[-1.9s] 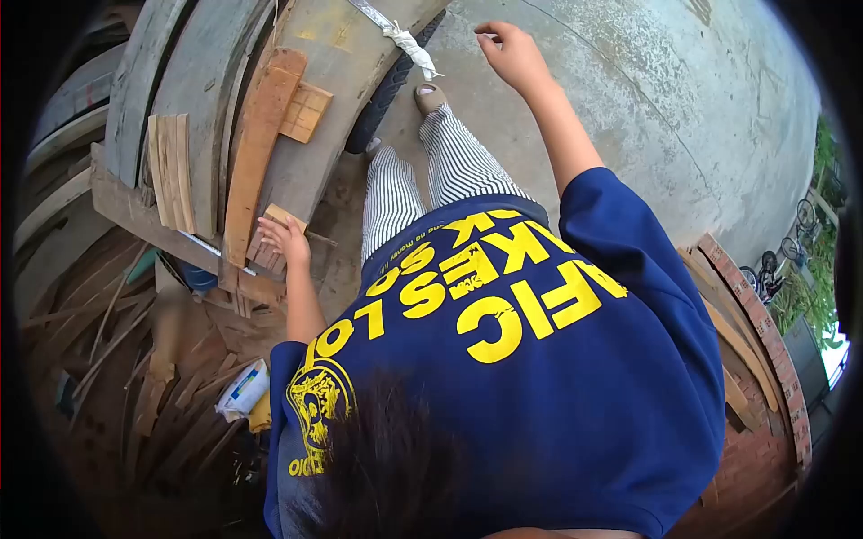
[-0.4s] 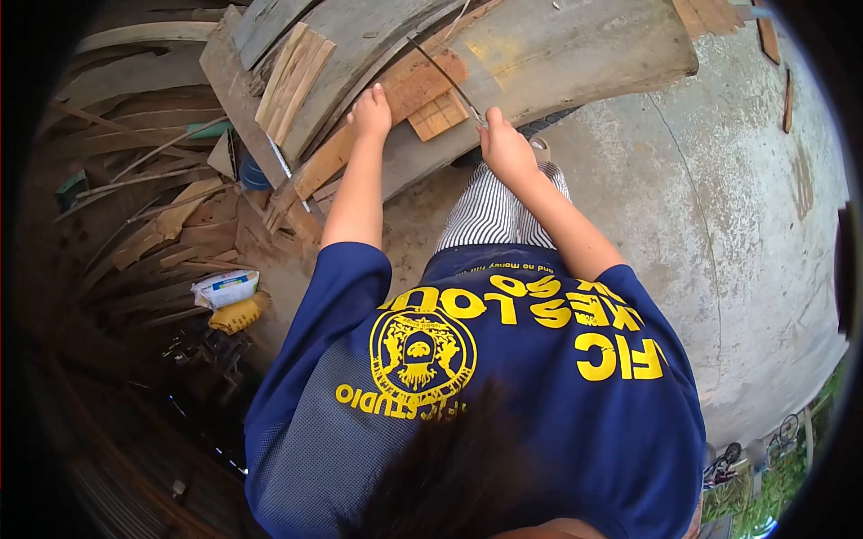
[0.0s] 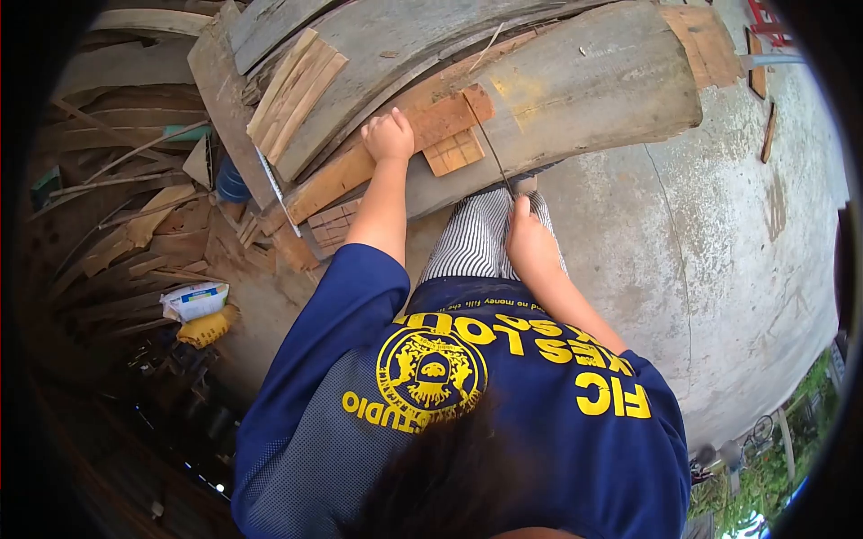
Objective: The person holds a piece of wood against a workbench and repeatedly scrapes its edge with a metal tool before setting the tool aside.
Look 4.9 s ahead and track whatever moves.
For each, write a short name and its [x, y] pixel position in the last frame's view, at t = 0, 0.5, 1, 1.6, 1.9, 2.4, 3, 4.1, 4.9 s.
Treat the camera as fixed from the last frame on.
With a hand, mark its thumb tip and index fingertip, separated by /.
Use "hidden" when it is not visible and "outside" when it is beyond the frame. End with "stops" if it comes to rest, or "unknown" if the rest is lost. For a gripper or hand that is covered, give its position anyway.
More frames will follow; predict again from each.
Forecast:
narrow metal saw with cloth-wrapped handle: [495, 156] [476, 127] [475, 131] [483, 143] [462, 111] [487, 146] [490, 155] [462, 102] [485, 145]
right hand: [516, 219]/[522, 212] [494, 177]/[503, 177] [492, 176]/[499, 178] [505, 196]/[512, 199] [483, 157]/[491, 159] [511, 200]/[520, 201] [510, 209]/[519, 211] [483, 149]/[489, 150] [503, 196]/[510, 196]

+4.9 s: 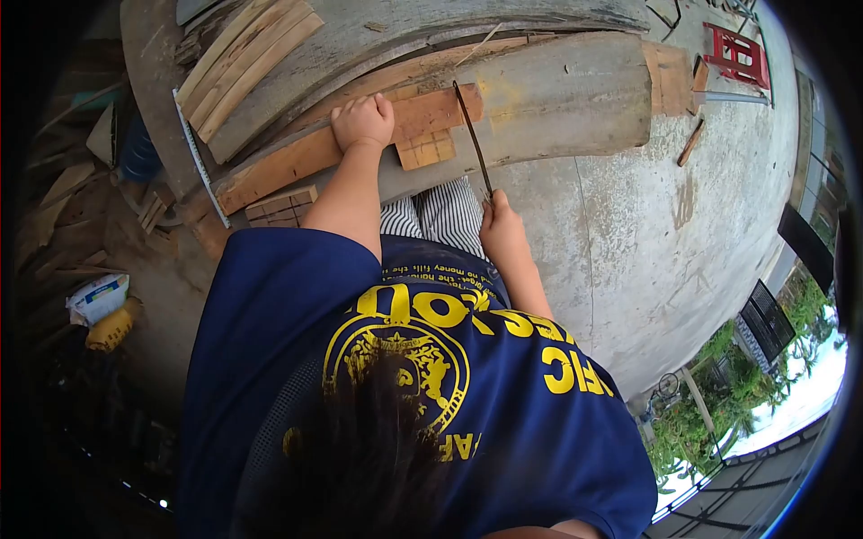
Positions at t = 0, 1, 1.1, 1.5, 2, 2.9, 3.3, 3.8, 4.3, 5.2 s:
narrow metal saw with cloth-wrapped handle: [479, 152] [467, 120] [461, 99] [470, 129] [475, 135] [475, 140] [472, 134] [466, 113] [459, 95] [459, 94]
right hand: [488, 204]/[491, 204] [479, 162]/[482, 160] [475, 150]/[478, 149] [481, 182]/[484, 183] [484, 182]/[487, 180] [481, 187]/[486, 185] [480, 186]/[485, 184] [480, 166]/[484, 167] [471, 144]/[476, 147] [469, 143]/[473, 144]

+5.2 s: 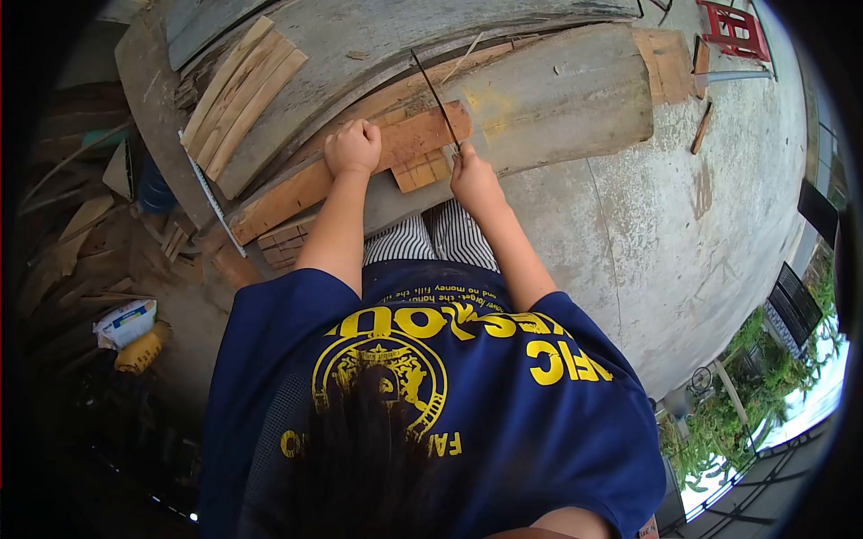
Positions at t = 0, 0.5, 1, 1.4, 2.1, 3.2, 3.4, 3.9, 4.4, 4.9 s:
narrow metal saw with cloth-wrapped handle: [444, 113] [437, 99] [440, 106] [445, 116] [471, 162] [447, 159] [465, 157] [464, 156] stops
right hand: [459, 162]/[465, 161] [454, 144]/[459, 143] [455, 148]/[462, 147] [462, 164]/[468, 162] [487, 212]/[494, 209] [450, 182]/[459, 185] [476, 194]/[483, 204] stops

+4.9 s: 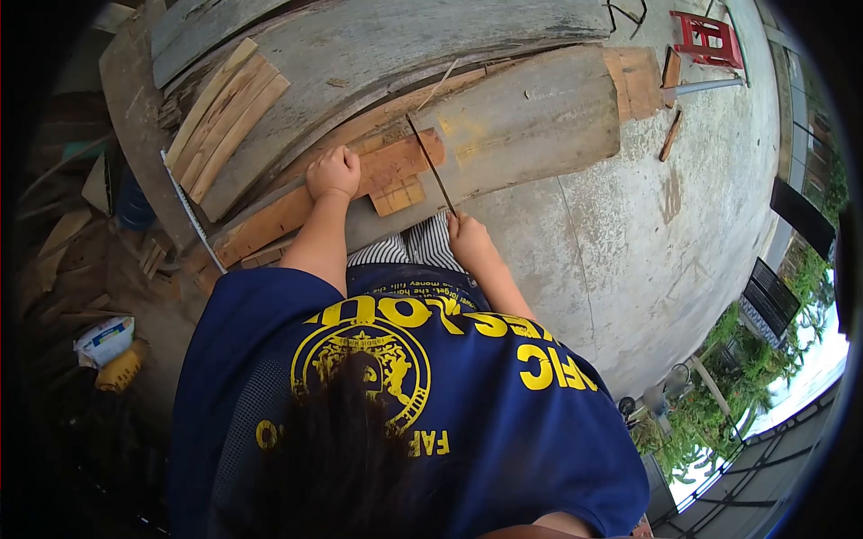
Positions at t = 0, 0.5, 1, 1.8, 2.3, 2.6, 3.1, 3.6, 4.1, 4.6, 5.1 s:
narrow metal saw with cloth-wrapped handle: [437, 177] [435, 177] [436, 178] [432, 166] [440, 182] [429, 157] [428, 157] [433, 168] [434, 171] [431, 166] [435, 175]
right hand: [451, 214]/[453, 223] [447, 212]/[449, 220] [450, 216]/[450, 224] [441, 202]/[444, 210] [448, 216]/[451, 224] [438, 194]/[442, 202] [439, 194]/[444, 202] [441, 205]/[445, 210] [444, 211]/[448, 218] [441, 205]/[445, 212] [445, 212]/[448, 220]

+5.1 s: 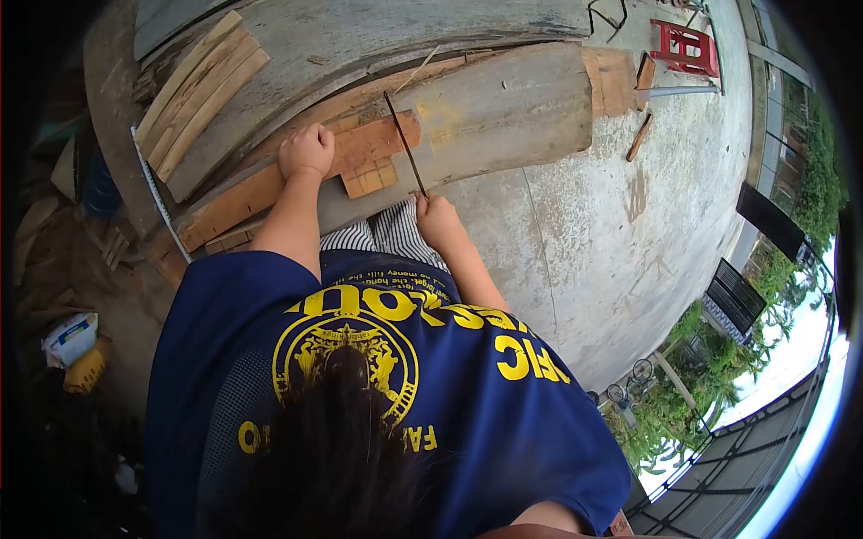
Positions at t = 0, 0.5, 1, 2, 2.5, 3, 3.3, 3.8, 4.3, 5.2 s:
right hand: [419, 193]/[421, 203] [412, 186]/[421, 190] [423, 225]/[433, 222] [429, 219]/[435, 214] [428, 213]/[433, 213] [424, 199]/[429, 199] [433, 213]/[439, 210] [438, 215]/[443, 213] [431, 215]/[437, 214] [431, 214]/[434, 212]

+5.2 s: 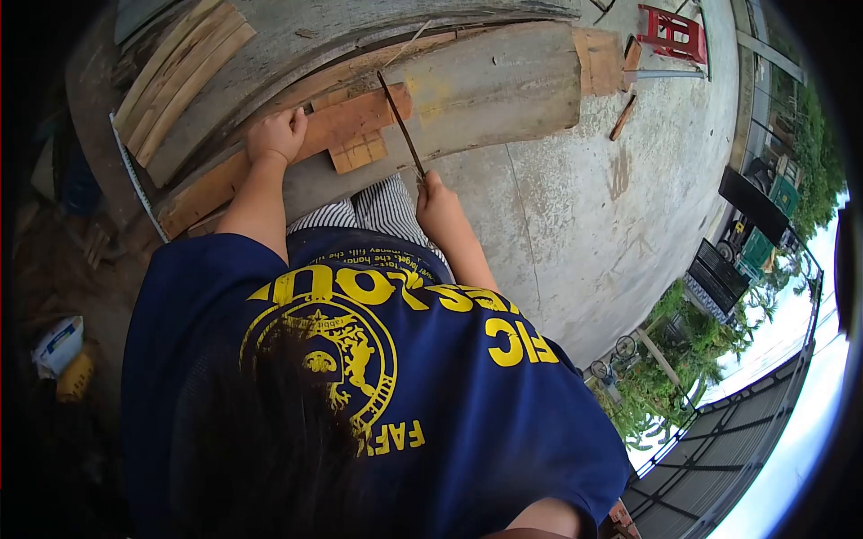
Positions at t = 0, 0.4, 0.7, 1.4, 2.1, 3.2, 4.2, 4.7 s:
narrow metal saw with cloth-wrapped handle: [407, 136] [406, 139] [392, 110] [403, 137] [395, 116] [414, 145] [411, 135] [394, 113]
right hand: [423, 187]/[427, 185] [422, 190]/[428, 190] [404, 153]/[410, 156] [416, 188]/[423, 189] [407, 162]/[412, 162] [430, 197]/[437, 196] [426, 187]/[430, 185] [411, 157]/[414, 157]

